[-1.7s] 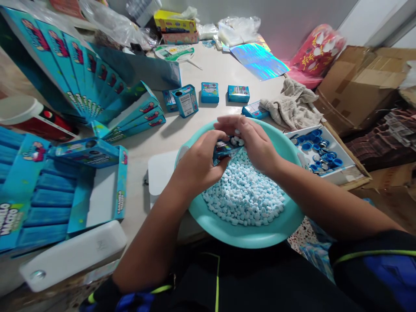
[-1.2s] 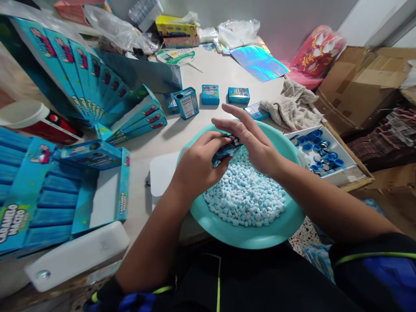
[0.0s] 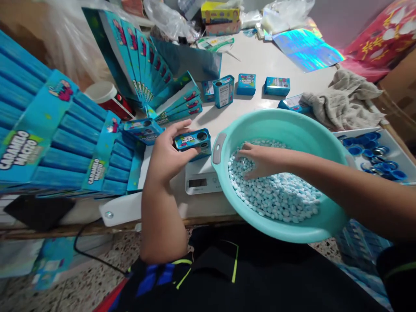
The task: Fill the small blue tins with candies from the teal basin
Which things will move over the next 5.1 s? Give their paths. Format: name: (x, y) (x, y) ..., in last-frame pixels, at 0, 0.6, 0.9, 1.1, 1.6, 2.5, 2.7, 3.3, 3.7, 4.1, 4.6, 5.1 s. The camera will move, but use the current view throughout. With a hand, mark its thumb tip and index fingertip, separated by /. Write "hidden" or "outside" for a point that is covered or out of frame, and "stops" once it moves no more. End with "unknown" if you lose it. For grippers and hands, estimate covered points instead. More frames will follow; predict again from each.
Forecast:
small blue candy tin: (194, 144) (195, 146) (195, 146) (195, 146) (195, 146) (195, 146) (195, 146) (203, 141) (145, 132) (153, 127) hidden hidden
small blue candy tin: (224, 91) (224, 91) (224, 91) (224, 91) (224, 91) (224, 91) (224, 91) (224, 91) (224, 91) (224, 91) (224, 91) (227, 46)
left hand: (201, 149)/(190, 120) (155, 121)/(154, 114) (157, 122)/(159, 118) (156, 120)/(157, 120) (155, 121)/(148, 119) (144, 121)/(142, 117) (148, 122)/(143, 118) (219, 142)/(203, 134) (155, 129)/(144, 123) (165, 131)/(149, 109) (188, 95)/(179, 78) (230, 48)/(217, 40)
right hand: (246, 179)/(236, 163) (253, 172)/(251, 171) (253, 165)/(250, 166) (252, 164)/(249, 163) (234, 132)/(234, 132) (275, 169)/(280, 167) (278, 181)/(277, 173) unknown

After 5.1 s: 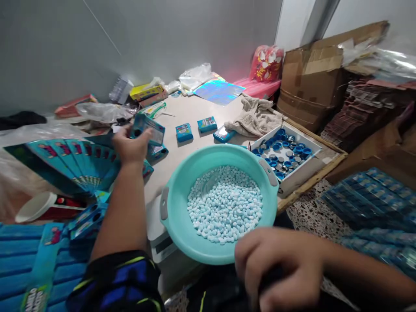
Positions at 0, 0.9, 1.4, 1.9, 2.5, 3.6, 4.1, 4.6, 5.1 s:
small blue candy tin: (149, 131) (200, 176) (198, 181) (201, 185) (198, 184) (198, 177) (193, 179) (193, 180) (184, 174)
handful of blue and white candies: hidden hidden (200, 172) (198, 176) (191, 180) (197, 174) hidden hidden hidden
left hand: (153, 129)/(142, 128) (207, 183)/(202, 170) (208, 187)/(206, 178) (211, 192)/(208, 186) (209, 188)/(204, 178) (205, 184)/(198, 170) (201, 182)/(195, 169) (203, 183)/(201, 173) (193, 172)/(182, 162)
right hand: outside/(260, 308) (234, 241)/(223, 216) (184, 168)/(192, 161) (185, 163)/(195, 158) (177, 162)/(190, 164) (187, 157)/(176, 165) (195, 173)/(195, 178) (183, 179)/(185, 177) (198, 162)/(197, 163)

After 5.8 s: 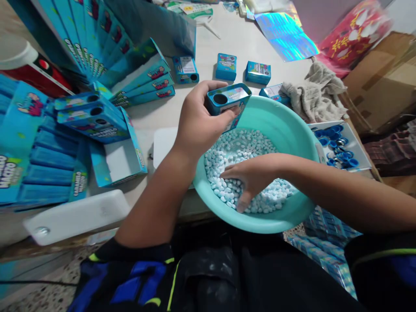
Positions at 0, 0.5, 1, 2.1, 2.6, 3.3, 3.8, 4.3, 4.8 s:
small blue candy tin: (229, 105) (238, 116) hidden (242, 127) (235, 119) (238, 120) (239, 117) (237, 111) (149, 114)
handful of blue and white candies: hidden (237, 184) hidden (251, 117) (252, 113) hidden hidden hidden hidden
left hand: (240, 108)/(229, 87) (243, 123)/(242, 104) unknown
right hand: (239, 211)/(216, 177) (245, 199)/(225, 182) unknown

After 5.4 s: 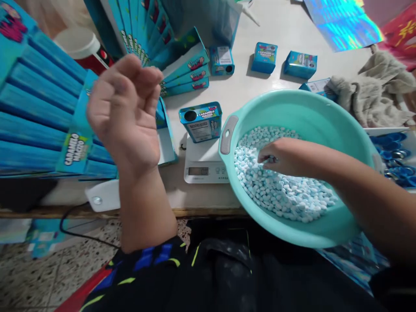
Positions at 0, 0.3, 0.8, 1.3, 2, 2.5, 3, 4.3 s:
handful of blue and white candies: hidden hidden hidden hidden (276, 149) (267, 137) hidden (184, 106)
left hand: (136, 80)/(137, 62) (116, 76)/(122, 63) (133, 79)/(144, 76) (215, 135)/(191, 92) (210, 136)/(197, 104) (212, 142)/(198, 109) (217, 139)/(208, 130) (216, 138)/(216, 133)
right hand: (263, 166)/(259, 167) (264, 159)/(259, 160) (260, 159)/(258, 155) (265, 204)/(264, 175) (265, 153)/(269, 161) (254, 128)/(261, 135) unknown

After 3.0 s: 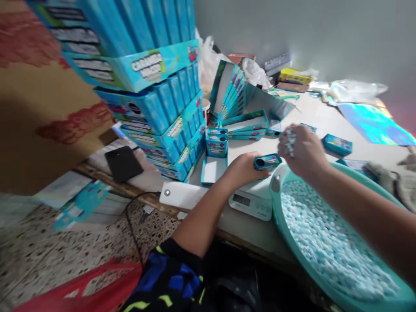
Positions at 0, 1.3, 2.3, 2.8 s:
handful of blue and white candies: hidden (263, 147) (266, 159) hidden
left hand: (271, 175)/(264, 167) (273, 174)/(273, 171) (270, 172)/(270, 164) (265, 158)/(264, 153)

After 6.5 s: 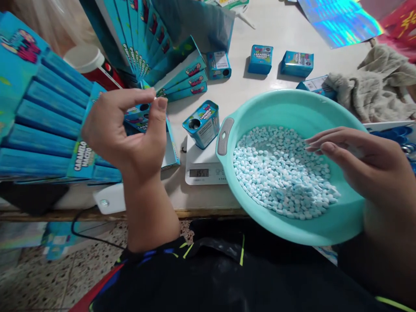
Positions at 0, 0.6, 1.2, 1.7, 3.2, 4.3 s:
small blue candy tin: (202, 124) (202, 124) (143, 133) (145, 146) hidden hidden
small blue candy tin: (219, 65) (219, 65) (219, 65) (219, 65) hidden (221, 88)
left hand: (163, 100)/(155, 95) (259, 164)/(259, 136) (143, 117)/(129, 129) (145, 144)/(136, 147) (235, 63)/(227, 45) (266, 59)/(264, 63)
right hand: (318, 147)/(312, 150) (318, 150)/(311, 153) (320, 153)/(311, 156) (325, 154)/(312, 155) (274, 178)/(271, 155) (267, 201)/(261, 178)

